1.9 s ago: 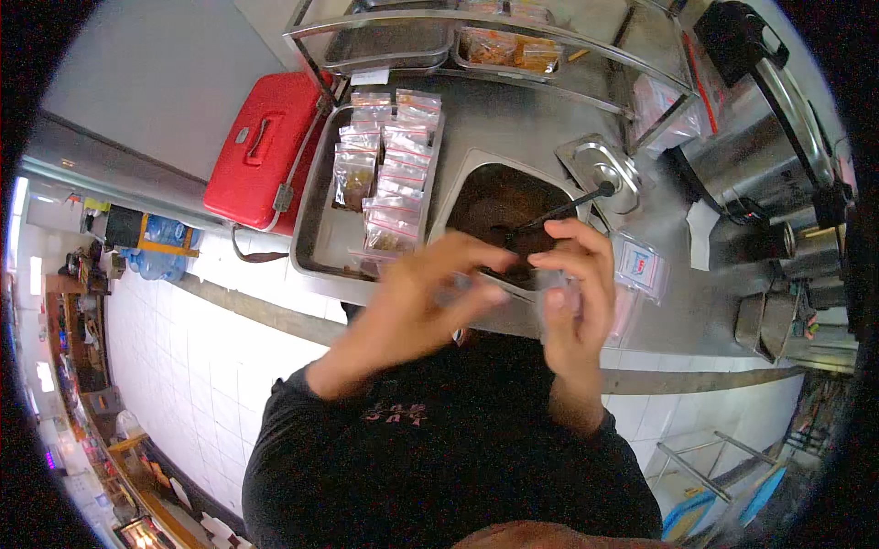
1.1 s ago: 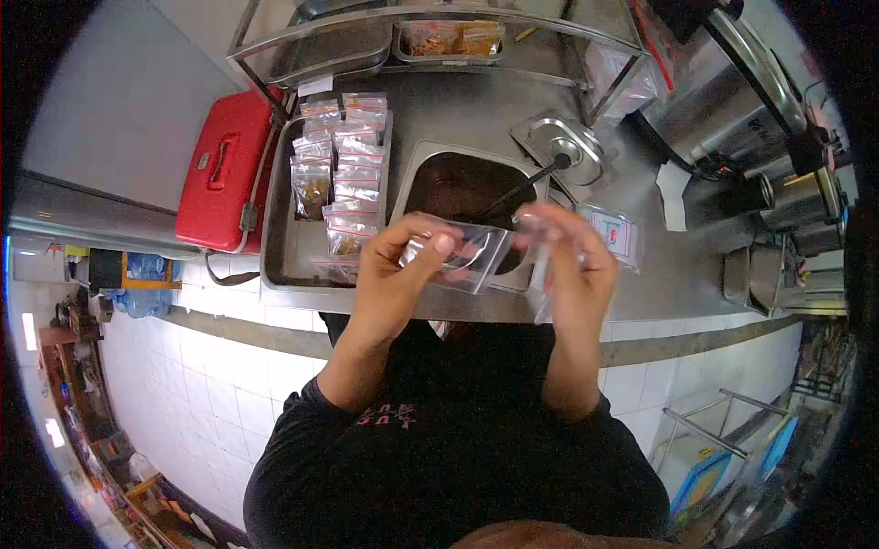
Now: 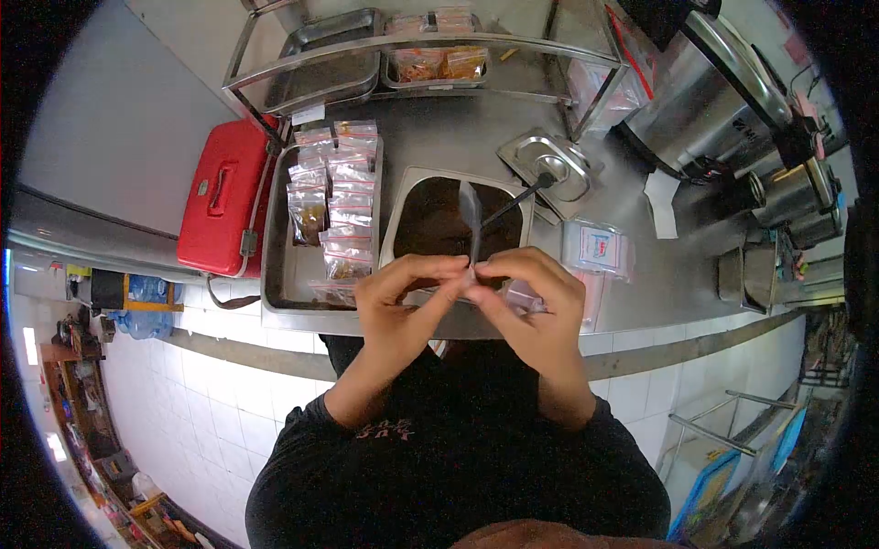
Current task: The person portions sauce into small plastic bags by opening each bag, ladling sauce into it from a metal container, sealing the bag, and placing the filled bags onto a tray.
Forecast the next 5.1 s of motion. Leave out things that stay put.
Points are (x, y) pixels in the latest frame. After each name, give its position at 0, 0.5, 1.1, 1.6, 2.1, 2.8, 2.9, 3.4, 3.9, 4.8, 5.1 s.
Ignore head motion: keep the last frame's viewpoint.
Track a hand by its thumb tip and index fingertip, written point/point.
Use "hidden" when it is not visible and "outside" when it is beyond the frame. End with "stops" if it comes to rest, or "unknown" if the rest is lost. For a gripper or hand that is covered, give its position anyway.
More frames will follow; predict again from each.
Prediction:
black ladle: (505, 207) (505, 207) (505, 207) (505, 207) (486, 231) (476, 273) (478, 275) (497, 255) (531, 214) (522, 206) (508, 224)
small clear zip bag: (471, 228) (483, 228) (441, 317) (398, 310) (351, 302) (351, 307) (352, 307) (344, 278) (402, 230) (422, 210) (419, 208)
bunch of empty zip bags: (523, 296) (514, 297) (486, 333) (440, 346) (560, 213) (538, 304) (537, 318) (535, 320) (573, 307) (594, 315) (582, 317)
left hand: (461, 279)/(458, 262) (465, 274)/(458, 268) (431, 292)/(414, 281) (419, 314)/(415, 280) (321, 293)/(333, 255) (308, 297)/(334, 256) (311, 300)/(333, 257) (347, 280)/(319, 234) (421, 241)/(385, 205) (449, 222)/(380, 158) (448, 221)/(375, 158)
right hand: (479, 286)/(487, 265) (479, 281)/(484, 261) (468, 329)/(446, 312) (446, 341)/(436, 320) (525, 196)/(526, 190) (520, 272)/(512, 270) (527, 271)/(515, 277) (559, 254)/(539, 256) (624, 247)/(599, 246) (655, 328)/(648, 289) (612, 342)/(609, 301)

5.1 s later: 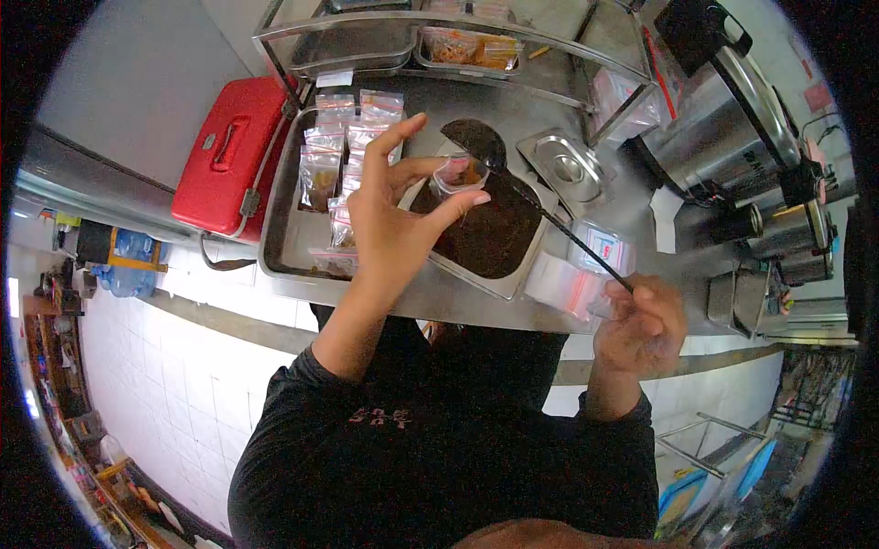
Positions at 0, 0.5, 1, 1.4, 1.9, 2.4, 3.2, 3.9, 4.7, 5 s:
black ladle: (538, 210) (558, 204) (509, 196) stops
small clear zip bag: (457, 180) (447, 183) (502, 230) (499, 235) (472, 270) (276, 210) (331, 189) stops
small clear zip bag: hidden hidden hidden hidden hidden hidden (509, 277) (497, 260) (495, 221) (509, 210)
bunch of empty zip bags: (608, 305) (604, 293) (548, 271) (544, 277) (525, 280) (562, 284) (516, 289) (555, 275) (561, 278) (548, 278)
left hand: (483, 198)/(420, 123) (465, 202)/(409, 132) (483, 236)/(468, 184) (475, 228)/(425, 171) (467, 267)/(437, 210) (268, 202)/(250, 192) (502, 279)/(495, 255) (487, 259)/(490, 244) (496, 270)/(493, 258) (494, 257)/(492, 249)
right hand: (637, 329)/(632, 293) (663, 249)/(646, 238) (523, 224)/(530, 214) (522, 230)/(523, 223) (484, 268)/(490, 263) (548, 247)/(551, 246) (510, 255)/(492, 234) (512, 257)/(520, 241) stops

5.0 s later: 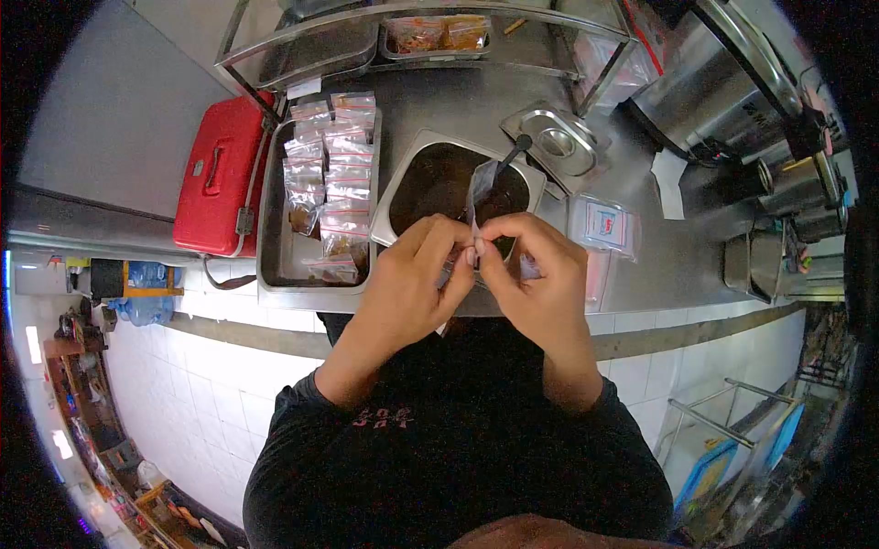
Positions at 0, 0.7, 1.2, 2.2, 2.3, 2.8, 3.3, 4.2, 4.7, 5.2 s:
black ladle: (500, 167) (500, 167) (500, 167) (496, 189) (491, 198) (475, 240) (482, 232) (536, 181) (529, 174) (487, 206)
small clear zip bag: (479, 199) (448, 274) (416, 259) (328, 243) (330, 246) (329, 246) (330, 245) (399, 203) (408, 194) (407, 189)
bunch of empty zip bags: (530, 268) (521, 298) (537, 286) (566, 263) (567, 243) (544, 297) (537, 302) (574, 287) (594, 292) (564, 307)
left hand: (470, 251)/(466, 244) (450, 257)/(442, 248) (429, 274)/(431, 229) (288, 235)/(301, 205) (292, 237)/(309, 204) (284, 237)/(300, 202) (294, 236)/(303, 201) (421, 207)/(375, 159) (436, 198)/(362, 138) (435, 193)/(359, 134)
right hand: (485, 247)/(492, 236) (484, 285)/(465, 274) (467, 298)/(449, 278) (539, 198)/(533, 192) (534, 209)/(529, 200) (537, 237)/(520, 237) (557, 235)/(535, 233) (632, 235)/(605, 220) (670, 262)/(636, 236) (581, 319)/(568, 286)

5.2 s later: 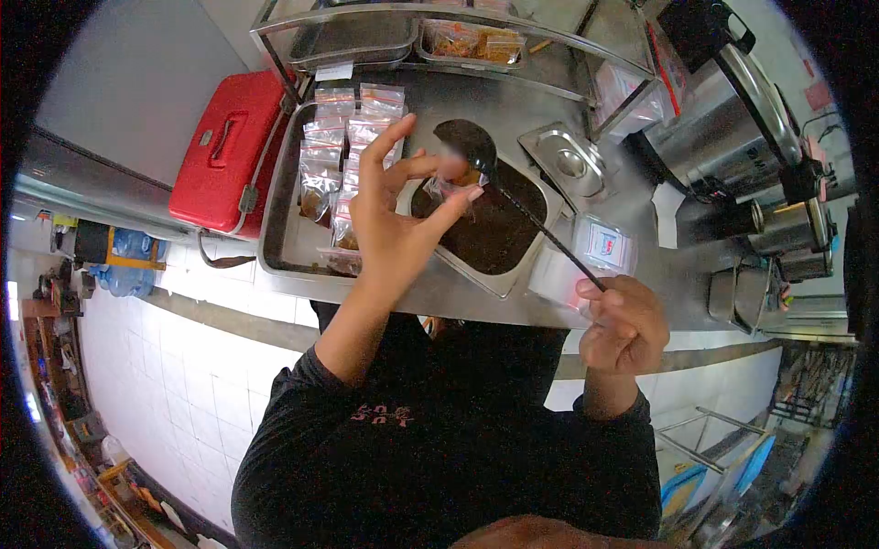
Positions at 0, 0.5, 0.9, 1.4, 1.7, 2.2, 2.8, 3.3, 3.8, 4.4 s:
black ladle: (525, 213) (567, 194) (527, 208) stops
small clear zip bag: (456, 185) (452, 182) (509, 220) (491, 232) (490, 239) (395, 216) (319, 193) (335, 200) stops
small clear zip bag: hidden hidden hidden hidden hidden hidden hidden (551, 259) (532, 260) (530, 269)
bunch of empty zip bags: (593, 310) (603, 290) (561, 253) (552, 274) (552, 268) (567, 267) (559, 273) (564, 247) (566, 268) (601, 283)
left hand: (472, 194)/(408, 124) (468, 198)/(413, 129) (513, 235)/(481, 162) (463, 210)/(400, 175) (476, 221)/(415, 177) (355, 203)/(297, 183) (320, 179)/(305, 147) (528, 290)/(535, 272) (521, 282)/(524, 260) (497, 267)/(495, 225)
right hand: (609, 321)/(597, 292) (654, 239)/(636, 223) (519, 224)/(538, 207) (524, 226)/(524, 222) (503, 235)/(511, 230) (520, 240)/(528, 236) (540, 233)/(541, 228) (541, 246)/(556, 206) (521, 255)/(553, 226) (560, 256)/(573, 253)

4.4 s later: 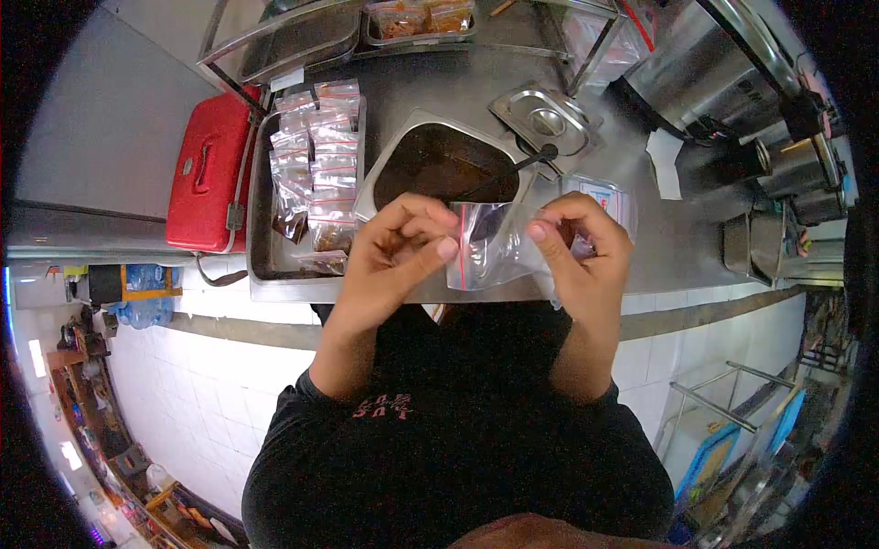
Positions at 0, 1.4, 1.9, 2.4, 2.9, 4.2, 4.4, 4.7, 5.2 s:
black ladle: (500, 176) (500, 176) (500, 176) (500, 176) (500, 176) (470, 214) (469, 214) (486, 186) (526, 130)
small clear zip bag: (490, 247) (449, 209) (464, 215) (430, 251) (385, 229) (304, 222) (313, 217) (333, 192) (394, 166)
bunch of empty zip bags: (577, 253) (545, 255) (538, 266) (562, 231) (582, 200) (530, 294) (524, 294) (541, 281) (593, 267)
left hand: (452, 250)/(445, 205) (463, 246)/(454, 244) (461, 251)/(450, 251) (424, 249)/(410, 228) (400, 246)/(387, 197) (255, 237)/(290, 180) (287, 224)/(300, 170) (359, 205)/(316, 160) (429, 185)/(355, 122)
right hand: (525, 227)/(540, 222) (510, 224)/(518, 210) (494, 243)/(493, 229) (469, 295)/(459, 282) (552, 166)/(567, 139) (543, 221)/(523, 221) (547, 222)/(524, 223) (580, 209)/(555, 203) (663, 193)/(627, 179)

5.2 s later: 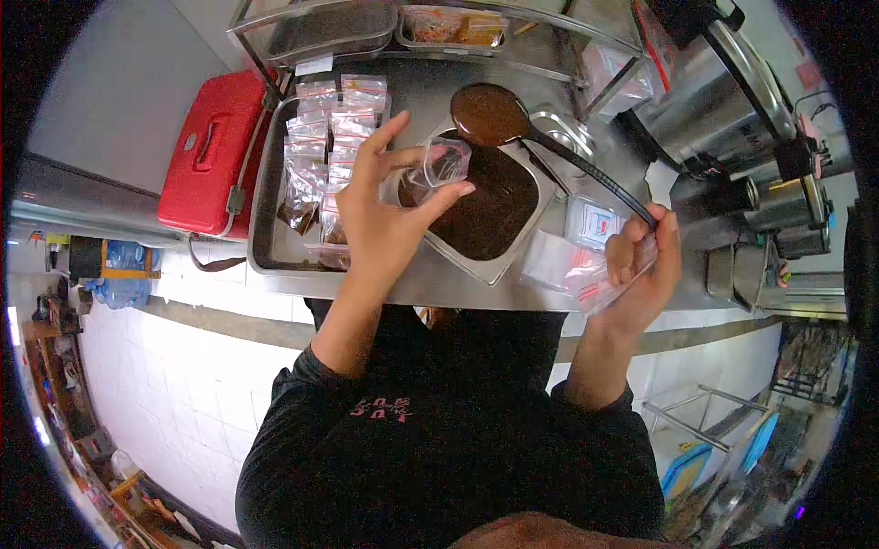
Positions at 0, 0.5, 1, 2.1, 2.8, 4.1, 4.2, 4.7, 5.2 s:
black ladle: (560, 151) (541, 166) (532, 177) (501, 191) stops
small clear zip bag: (438, 166) (446, 155) (448, 158) (499, 221) (473, 255) (303, 195) (305, 192) (314, 215) (314, 215)
bunch of empty zip bags: (611, 279) (617, 287) (604, 289) (558, 252) (538, 265) (564, 267) (565, 264) (589, 270) (591, 247)
left hand: (468, 189)/(406, 117) (476, 177)/(399, 100) (475, 176)/(404, 102) (476, 202)/(474, 190) (450, 249)/(446, 242) (289, 181)/(286, 169) (292, 179)/(287, 164) (563, 297)/(580, 239) (545, 261)/(565, 226)
right hand: (676, 220)/(647, 205) (676, 279)/(654, 254) (650, 281)/(628, 251) (531, 212)/(529, 206) (490, 247)/(493, 238) (554, 231)/(554, 226) (553, 228)/(553, 223) (659, 291)/(617, 215) (564, 228)/(574, 188)

